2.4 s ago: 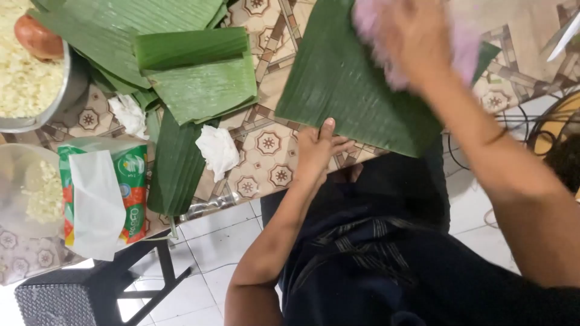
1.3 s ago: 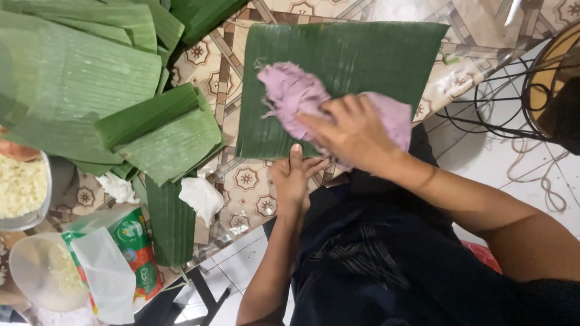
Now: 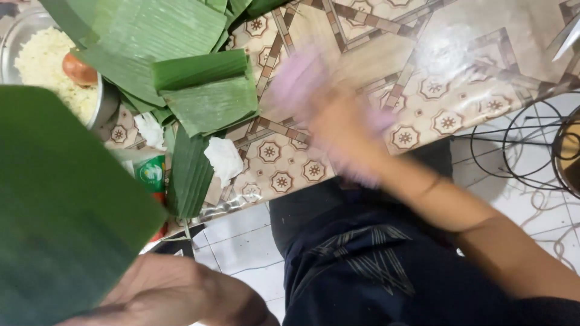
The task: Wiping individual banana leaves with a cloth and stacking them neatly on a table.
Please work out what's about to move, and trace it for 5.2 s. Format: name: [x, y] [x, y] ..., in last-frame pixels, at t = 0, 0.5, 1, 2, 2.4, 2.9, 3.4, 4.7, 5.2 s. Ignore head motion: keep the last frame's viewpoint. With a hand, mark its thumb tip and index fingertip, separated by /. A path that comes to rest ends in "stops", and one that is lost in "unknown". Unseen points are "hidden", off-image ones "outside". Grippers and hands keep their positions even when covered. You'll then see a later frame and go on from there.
purple cloth: [322, 104] [401, 64] [427, 102] [404, 71] [401, 75] [400, 75] [401, 133] [445, 35] [443, 46]
stack of cut banana leaves: [150, 41] [150, 41] [150, 41] [150, 41] [167, 39] [219, 42] [320, 47] [340, 98] [340, 98]
rectangular banana leaf piece: [150, 38] [150, 38] [150, 38] [150, 38] [146, 51] [189, 53] [268, 55] [332, 132] [332, 132]
right hand: [342, 106]/[322, 110] [376, 83]/[368, 67] [395, 83]/[397, 69] [394, 79]/[382, 61] [394, 80]/[381, 62] [394, 80]/[380, 62] [427, 63]/[428, 36] [461, 54]/[466, 30] [459, 51]/[464, 26]

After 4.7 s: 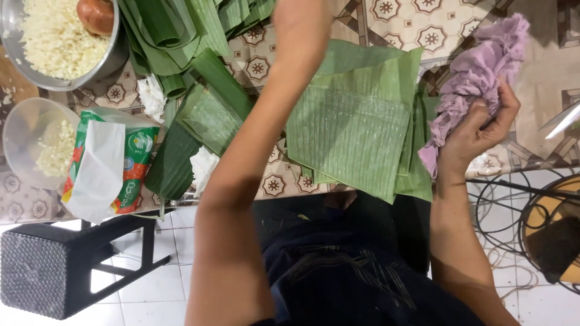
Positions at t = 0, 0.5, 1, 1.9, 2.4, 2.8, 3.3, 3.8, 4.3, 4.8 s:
purple cloth: [476, 81] [472, 91] [503, 109] [422, 74] [450, 91] [438, 85] [356, 120] [432, 75] [426, 77] [422, 82]
small banana leaf piece: hidden [363, 109] [362, 116] [372, 126] [375, 126] [364, 130] [391, 128] [341, 118] outside hidden
left hand: [297, 26]/[305, 29] [344, 140]/[310, 112] [341, 179]/[339, 154] [376, 188]/[364, 156] [359, 160]/[353, 165] [343, 144]/[337, 160] [329, 154]/[330, 162] [314, 144]/[317, 164] outside [359, 195]/[369, 176]
right hand: [485, 103]/[497, 82] [484, 99]/[497, 78] [543, 98]/[562, 82] [418, 59]/[411, 35] [472, 83]/[469, 65] [426, 120]/[422, 92] [343, 131]/[334, 119] [421, 74]/[423, 54] [410, 82]/[414, 67] [406, 91]/[416, 64]

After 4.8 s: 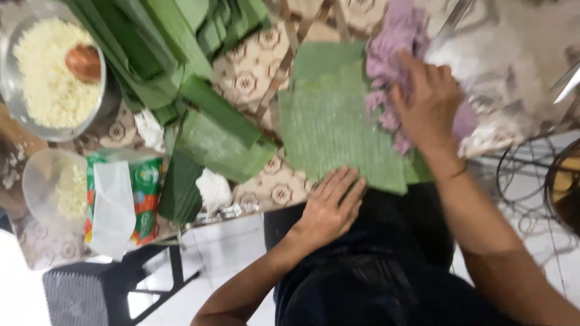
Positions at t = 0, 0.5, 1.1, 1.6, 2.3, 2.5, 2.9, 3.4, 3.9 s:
purple cloth: [410, 72] [337, 148] [373, 109] [439, 89] [460, 77] [502, 54] [436, 80] [367, 74] [423, 72]
rectangular banana leaf piece: [337, 138] [337, 138] [337, 138] [348, 132] [399, 120] [377, 109] [337, 113] [335, 117] [353, 114]
left hand: [364, 197]/[369, 177] [356, 207]/[355, 193] [355, 201]/[357, 183] [413, 188]/[372, 173] [355, 195]/[347, 185] [303, 149]/[295, 138] [308, 151]/[304, 158] [316, 150]/[308, 156] [312, 151]/[302, 162]
right hand: [396, 84]/[400, 55] [311, 164]/[298, 157] [355, 123]/[344, 113] [431, 53]/[433, 53] [484, 49]/[505, 26] [553, 59]/[563, 30] [445, 66]/[439, 47] [326, 73]/[319, 57] [402, 26]/[412, 45]

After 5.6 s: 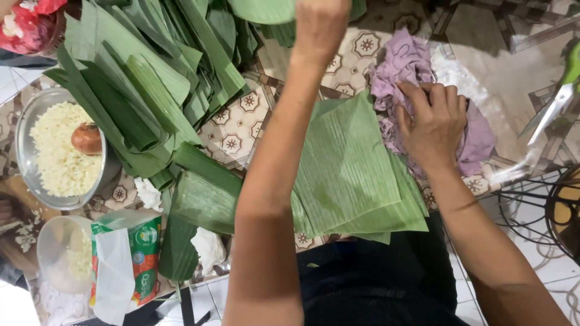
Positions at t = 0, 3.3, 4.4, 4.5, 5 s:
rectangular banana leaf piece: [267, 9] hidden outside outside outside

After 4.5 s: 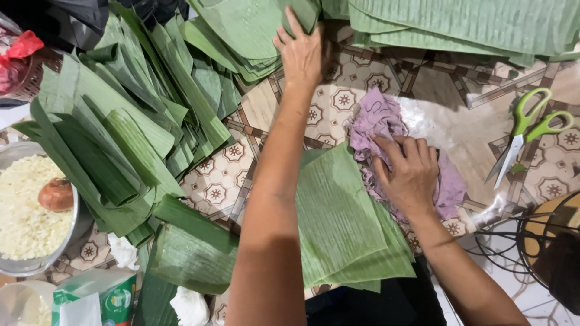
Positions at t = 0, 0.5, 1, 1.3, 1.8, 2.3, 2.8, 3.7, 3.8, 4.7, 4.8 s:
purple cloth: [397, 149] [396, 150] [397, 149] [396, 149] [394, 149] [392, 149] [376, 182] [333, 180] [337, 163] [411, 176] [420, 179]
rectangular banana leaf piece: [252, 24] [256, 25] [240, 32] [239, 40] [282, 79] [269, 100] stops
banana leaf piece with ragged edge: [337, 215] [337, 215] [337, 215] [337, 215] [337, 215] [337, 215] [337, 215] [337, 215] [337, 215] [328, 178] [331, 193]
stack of rounded banana leaves: [246, 40] [246, 40] [233, 46] [230, 54] [277, 93] [272, 103] stops
left hand: [312, 37]/[314, 25] [322, 54]/[304, 44] [283, 33]/[278, 14] [282, 39]/[288, 21] [311, 100]/[374, 91] [319, 138]/[371, 105] [367, 312]/[362, 286] [355, 294]/[343, 266] [350, 282]/[340, 261] [300, 233]/[304, 232] [282, 238]/[287, 240]
right hand: [376, 152]/[381, 138] [377, 152]/[382, 136] [378, 152]/[381, 137] [377, 152]/[381, 136] [378, 153]/[378, 137] [377, 153]/[388, 131] [361, 179]/[367, 173] [302, 195]/[296, 175] [310, 169]/[304, 156] [416, 170]/[424, 159] [418, 170]/[426, 162]

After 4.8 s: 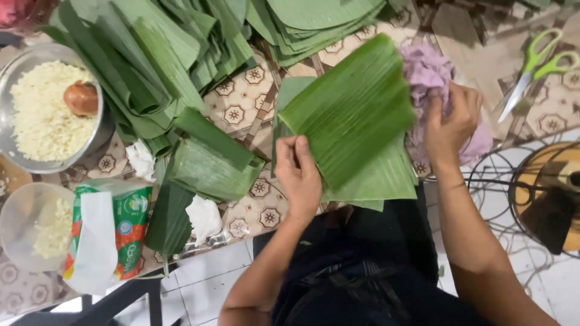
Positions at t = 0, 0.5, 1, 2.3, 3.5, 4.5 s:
purple cloth: [437, 100] [354, 148] [352, 143] [412, 87] [407, 88] [354, 142]
banana leaf piece with ragged edge: [352, 110] [368, 120] [369, 121] [347, 139] outside outside
left hand: [304, 143]/[308, 148] [327, 169]/[330, 175] [326, 172]/[331, 177] [327, 165]/[315, 184] [352, 88]/[358, 87] [367, 223]/[367, 201]
right hand: [437, 87]/[444, 85] [333, 151]/[333, 139] [329, 147]/[329, 134] [403, 80]/[403, 62] [396, 84]/[398, 67] [320, 163]/[309, 148]

